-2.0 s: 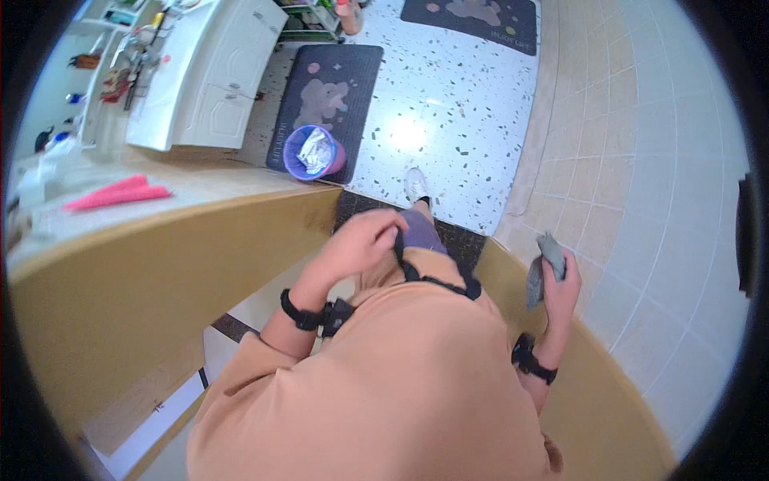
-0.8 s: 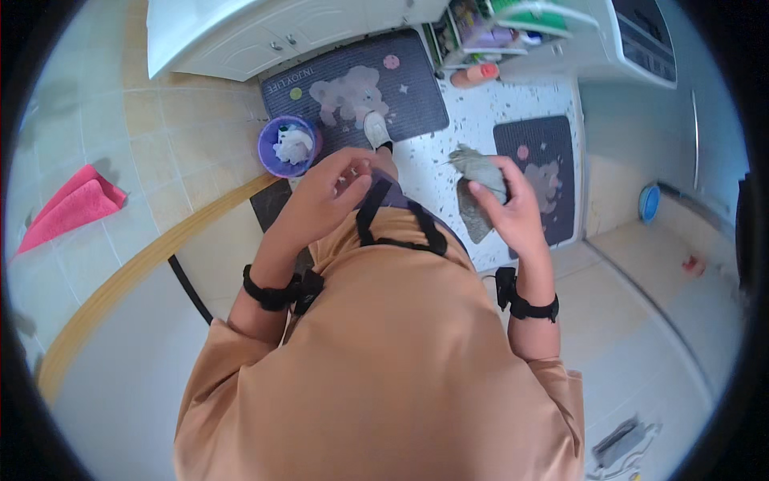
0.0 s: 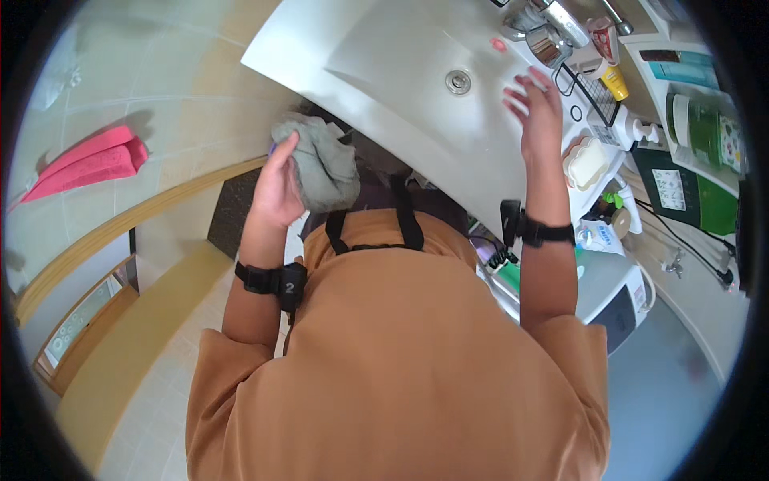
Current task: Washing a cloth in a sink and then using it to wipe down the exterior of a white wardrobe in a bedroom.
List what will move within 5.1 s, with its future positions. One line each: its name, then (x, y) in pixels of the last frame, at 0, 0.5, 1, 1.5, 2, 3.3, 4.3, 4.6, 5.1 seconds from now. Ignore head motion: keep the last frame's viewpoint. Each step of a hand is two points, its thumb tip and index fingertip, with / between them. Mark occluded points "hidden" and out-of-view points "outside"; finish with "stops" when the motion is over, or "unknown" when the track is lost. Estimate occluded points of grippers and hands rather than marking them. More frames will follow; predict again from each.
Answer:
gray cloth: (321, 164) (406, 95) (467, 116) (490, 103) (488, 108) (495, 101) (502, 97) (503, 99) (518, 123)
chrome faucet lever: (514, 29) (531, 47) (521, 45) stops
left hand: (299, 129)/(324, 122) (407, 63)/(422, 75) (480, 84)/(483, 92) (488, 71)/(504, 88) (492, 79)/(504, 93) (502, 74)/(515, 86) (504, 71)/(513, 80) (489, 84)/(489, 78) (519, 100)/(522, 111)
right hand: (522, 83)/(529, 70) (532, 64)/(538, 58) (505, 111)/(503, 110) (492, 99)/(497, 95) (481, 94)/(493, 71) (501, 83)/(507, 72) (504, 87)/(519, 70) (528, 98)/(529, 84) (550, 101)/(548, 88)

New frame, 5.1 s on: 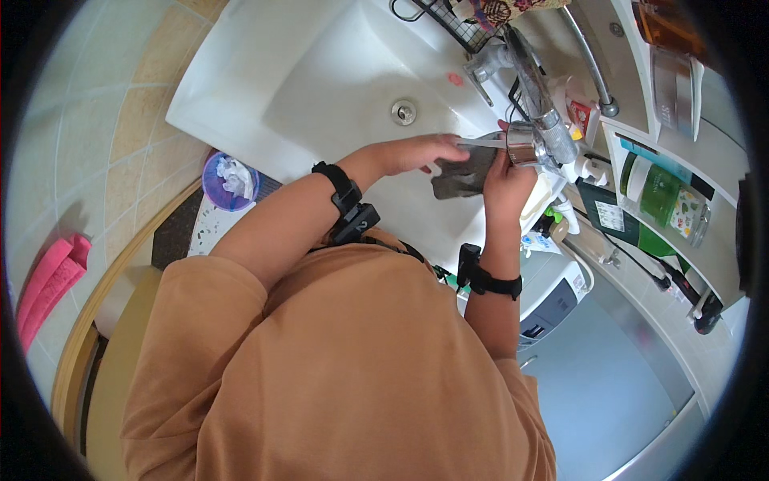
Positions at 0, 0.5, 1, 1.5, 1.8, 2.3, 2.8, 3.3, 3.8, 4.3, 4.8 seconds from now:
gray cloth: (465, 168) (441, 149) (458, 146) (461, 126) (469, 145) (457, 149) (471, 158) (459, 145) (457, 145) (441, 146) (437, 137)
left hand: (469, 151)/(469, 150) (438, 106)/(453, 122) (462, 125)/(455, 127) (452, 114)/(441, 107) (456, 123)/(447, 109) (449, 115)/(443, 98) (458, 134)/(461, 143) (465, 150)/(467, 146) (438, 120)/(435, 120) (443, 106)/(460, 127) (440, 112)/(459, 124)
right hand: (500, 144)/(500, 130) (478, 122)/(467, 120) (496, 124)/(488, 120) (496, 135)/(494, 123) (498, 146)/(496, 131) (483, 143)/(485, 136) (523, 151)/(511, 135) (476, 153)/(481, 139) (493, 158)/(488, 149) (451, 139)/(470, 129) (433, 131)/(444, 122)

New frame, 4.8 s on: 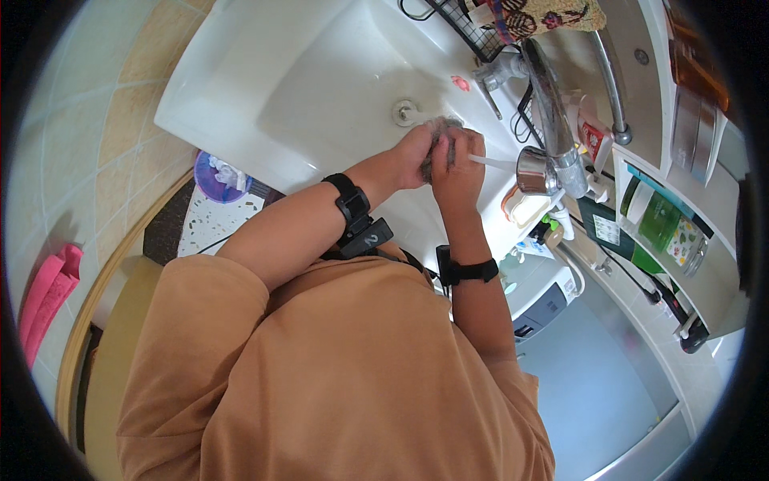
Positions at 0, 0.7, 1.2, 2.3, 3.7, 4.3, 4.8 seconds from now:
gray cloth: (441, 144) (448, 146) (445, 158) (448, 140) (459, 171) (450, 161) (460, 180)
left hand: (445, 117)/(464, 132) (448, 122)/(459, 132) (457, 129)/(469, 142) (449, 122)/(460, 133) (463, 156)/(464, 145) (442, 169)/(455, 135) (449, 178)/(474, 147)
right hand: (437, 139)/(450, 129) (440, 141)/(450, 127) (455, 137)/(457, 141) (454, 134)/(453, 138) (508, 152)/(505, 143) (484, 163)/(486, 159) (492, 159)/(483, 143)

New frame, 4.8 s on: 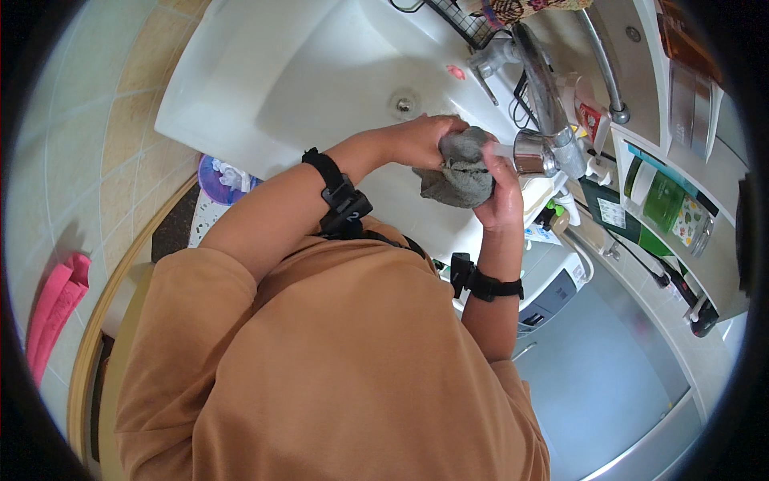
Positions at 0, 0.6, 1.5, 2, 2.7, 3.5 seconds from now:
gray cloth: (460, 168) (462, 145) (461, 149) (450, 128) (457, 131) (447, 136)
left hand: (449, 167)/(472, 135) (476, 127)/(479, 141) (481, 126)/(492, 122) (424, 93)/(422, 94) (457, 93)/(480, 118) (455, 106)/(471, 123)
right hand: (491, 145)/(481, 130) (484, 155)/(485, 139) (469, 163)/(478, 148) (475, 154)/(486, 143) (440, 137)/(461, 108) (456, 118)/(460, 120)

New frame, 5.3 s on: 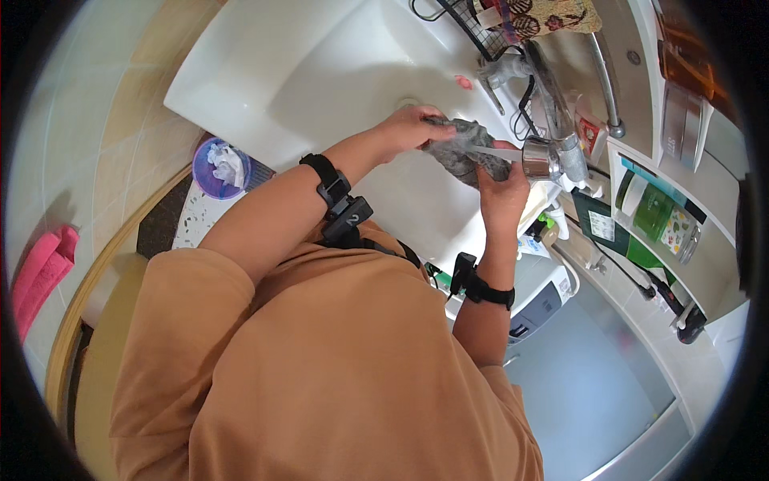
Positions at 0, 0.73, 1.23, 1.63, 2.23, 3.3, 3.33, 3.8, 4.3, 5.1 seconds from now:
gray cloth: (465, 149) (460, 171) (471, 155) (470, 162) (472, 149) (468, 146) (467, 145) (456, 162) (457, 140) (457, 141)
left hand: (459, 132)/(451, 133) (479, 108)/(487, 108) (474, 123)/(475, 111) (482, 128)/(486, 138) (477, 112)/(473, 118) (463, 98)/(486, 122) (462, 98)/(486, 121) (467, 122)/(468, 138) (472, 105)/(486, 126) (453, 132)/(468, 139)
right hand: (475, 161)/(495, 145) (501, 162)/(491, 142) (505, 159)/(508, 143) (515, 153)/(506, 135) (522, 144)/(511, 132) (484, 139)/(509, 128) (481, 140)/(507, 126) (481, 146)/(484, 148) (471, 134)/(486, 110) (453, 132)/(462, 132)

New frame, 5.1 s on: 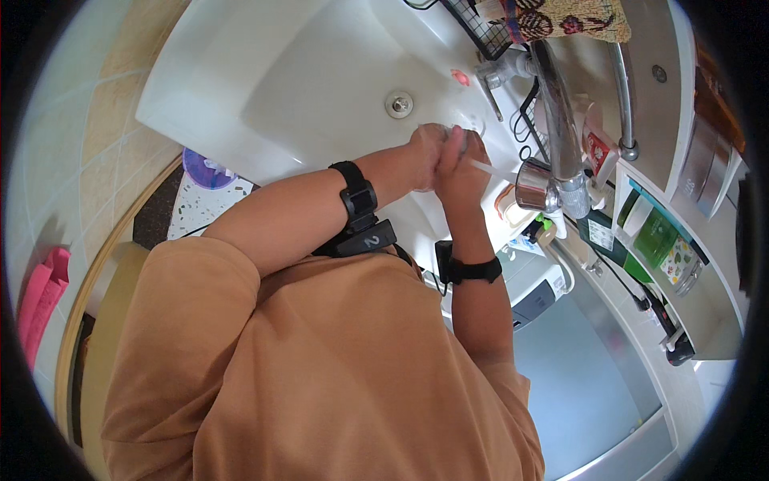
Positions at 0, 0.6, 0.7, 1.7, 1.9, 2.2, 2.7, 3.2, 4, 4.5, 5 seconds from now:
gray cloth: (452, 141) (458, 142) (457, 141) (464, 185) (452, 170) (452, 167) (445, 157) (459, 170) (462, 141) (448, 136) (468, 126)
left hand: (449, 130)/(465, 138) (463, 107)/(473, 128) (458, 104)/(472, 121) (469, 175)/(484, 139) (451, 178)/(457, 153) (461, 154)/(467, 151) (443, 106)/(451, 117) (466, 104)/(471, 112) (460, 115)/(477, 131) (452, 94)/(468, 122) (467, 114)/(484, 128)
right hand: (448, 133)/(458, 132) (453, 138)/(471, 116) (445, 139)/(462, 113) (502, 157)/(509, 148) (490, 154)/(492, 147) (501, 150)/(503, 143) (482, 165)/(488, 158) (496, 164)/(498, 155) (441, 136)/(458, 119) (440, 135)/(450, 123) (457, 132)/(464, 121)

